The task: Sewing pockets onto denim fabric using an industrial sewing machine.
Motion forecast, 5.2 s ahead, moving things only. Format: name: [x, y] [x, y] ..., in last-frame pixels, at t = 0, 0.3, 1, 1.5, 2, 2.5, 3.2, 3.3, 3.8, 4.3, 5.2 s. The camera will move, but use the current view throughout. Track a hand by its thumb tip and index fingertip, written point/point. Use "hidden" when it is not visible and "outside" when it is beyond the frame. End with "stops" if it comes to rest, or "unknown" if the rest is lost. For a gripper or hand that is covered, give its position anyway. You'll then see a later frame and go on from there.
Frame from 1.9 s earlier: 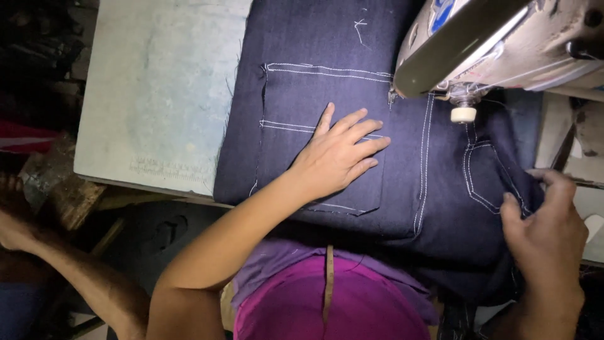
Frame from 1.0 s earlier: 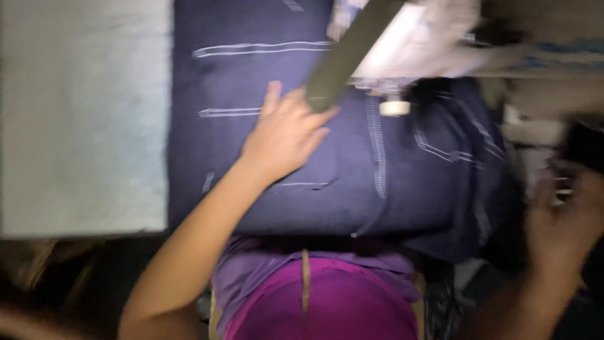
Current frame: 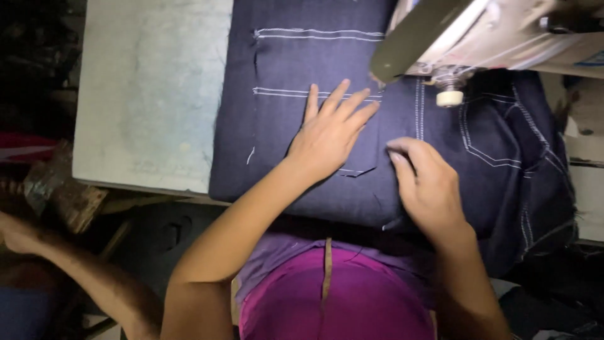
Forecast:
dark blue denim garment with pocket: [381, 127] [378, 129] [379, 128] [381, 126] [380, 124] [376, 107] [364, 91] [364, 90] [360, 91] [362, 88] [371, 97]
left hand: [360, 126]/[376, 106] [353, 146]/[365, 148] [347, 164]/[342, 171] [358, 164]/[366, 152] [358, 165]/[367, 150] [351, 141]/[362, 129] [352, 102]/[364, 92] [352, 98]/[363, 88] [354, 42]/[359, 47] [382, 20]/outside [348, 35]/outside
right hand: [395, 155]/[389, 145] [374, 154]/[377, 150] [375, 153]/[372, 145] [402, 194]/[395, 181] [404, 200]/[397, 186] [402, 182]/[396, 167] [406, 146]/[397, 130] [406, 144]/[397, 128] [564, 219]/[603, 218] [397, 217]/[467, 178] [493, 196]/[482, 131]

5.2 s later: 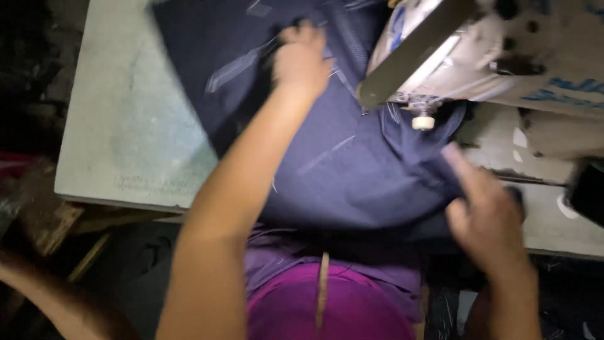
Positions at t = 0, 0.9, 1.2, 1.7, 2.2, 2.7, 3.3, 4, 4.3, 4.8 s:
dark blue denim garment with pocket: [354, 118] [353, 128] [353, 127] [339, 129] [343, 126] [351, 127] stops
left hand: [333, 63]/[320, 31] [320, 100]/[330, 96] [332, 108]/[340, 85] [233, 102]/[235, 92] [215, 89]/[220, 88] [304, 102]/[302, 75] [334, 129]/[347, 134] [350, 156]/[338, 152] [346, 148]/[338, 154] [345, 153]/[348, 141]
right hand: [462, 206]/[450, 149] [529, 180]/[544, 157] [380, 159]/[370, 144] [362, 154]/[362, 131] [364, 154]/[364, 131] [363, 153]/[368, 127] [380, 132]/[366, 126] [361, 137]/[356, 127] [361, 137]/[355, 128] [379, 158]/[360, 137]

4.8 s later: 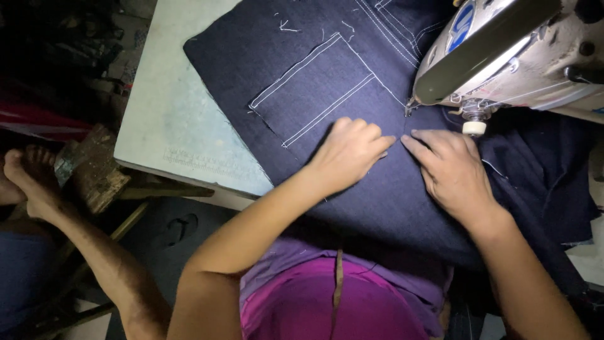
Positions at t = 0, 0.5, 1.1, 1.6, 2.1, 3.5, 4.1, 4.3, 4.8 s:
dark blue denim garment with pocket: [396, 125] [397, 117] [398, 113] [395, 108] [396, 112] [387, 117] [386, 119] [383, 119] [371, 122]
left hand: [387, 153]/[392, 142] [384, 142]/[400, 126] [389, 136]/[397, 123] [385, 126]/[398, 113] [368, 59]/[380, 43] [358, 84]/[343, 51] [341, 109]/[327, 73] [315, 94]/[309, 64] [340, 109]/[360, 104]
right hand: [421, 162]/[404, 139] [430, 152]/[414, 131] [435, 133]/[417, 123] [482, 170]/[475, 158] [492, 246]/[546, 231] [542, 185]/[567, 174] [468, 187]/[487, 160] [501, 196]/[507, 172] [407, 165]/[409, 147]

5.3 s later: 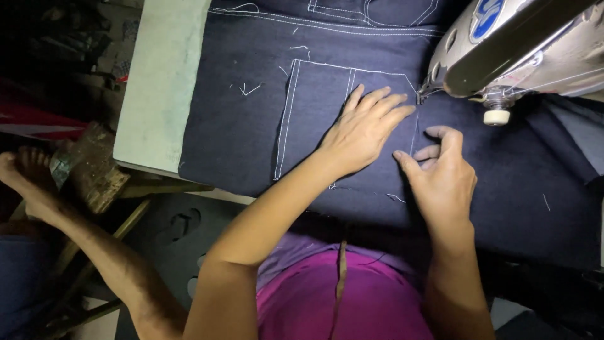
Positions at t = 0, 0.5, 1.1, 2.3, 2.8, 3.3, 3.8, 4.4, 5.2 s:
dark blue denim garment with pocket: [401, 111] [406, 108] [406, 95] [405, 98] [405, 99] [406, 99] [408, 99] [407, 99] [410, 63]
left hand: [395, 123]/[409, 109] [400, 152]/[416, 132] [400, 132]/[418, 122] [254, 138]/[248, 94] [356, 78]/[337, 42] [399, 162]/[398, 152] [408, 170]/[396, 166] [393, 157]/[396, 154] [395, 129]/[401, 119]
right hand: [399, 156]/[431, 132] [440, 179]/[438, 164] [450, 160]/[444, 149] [412, 158]/[413, 158] [412, 161]/[414, 161] [415, 159]/[413, 149] [416, 156]/[415, 153] [432, 180]/[420, 162] [445, 149]/[435, 129]

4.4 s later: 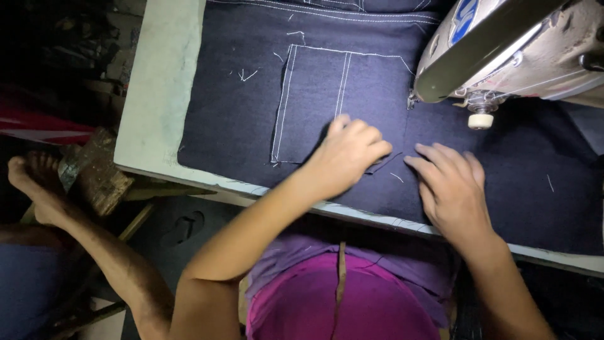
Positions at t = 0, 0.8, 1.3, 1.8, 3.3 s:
dark blue denim garment with pocket: [393, 96] [395, 60] [397, 50] [396, 51] [464, 133]
left hand: [380, 155]/[384, 152] [382, 127]/[388, 116] [383, 112]/[392, 106] [381, 105]/[390, 105] [396, 111]/[406, 106]
right hand: [421, 178]/[408, 160] [433, 146]/[423, 126] [501, 128]/[499, 125] [516, 146]/[505, 136] outside

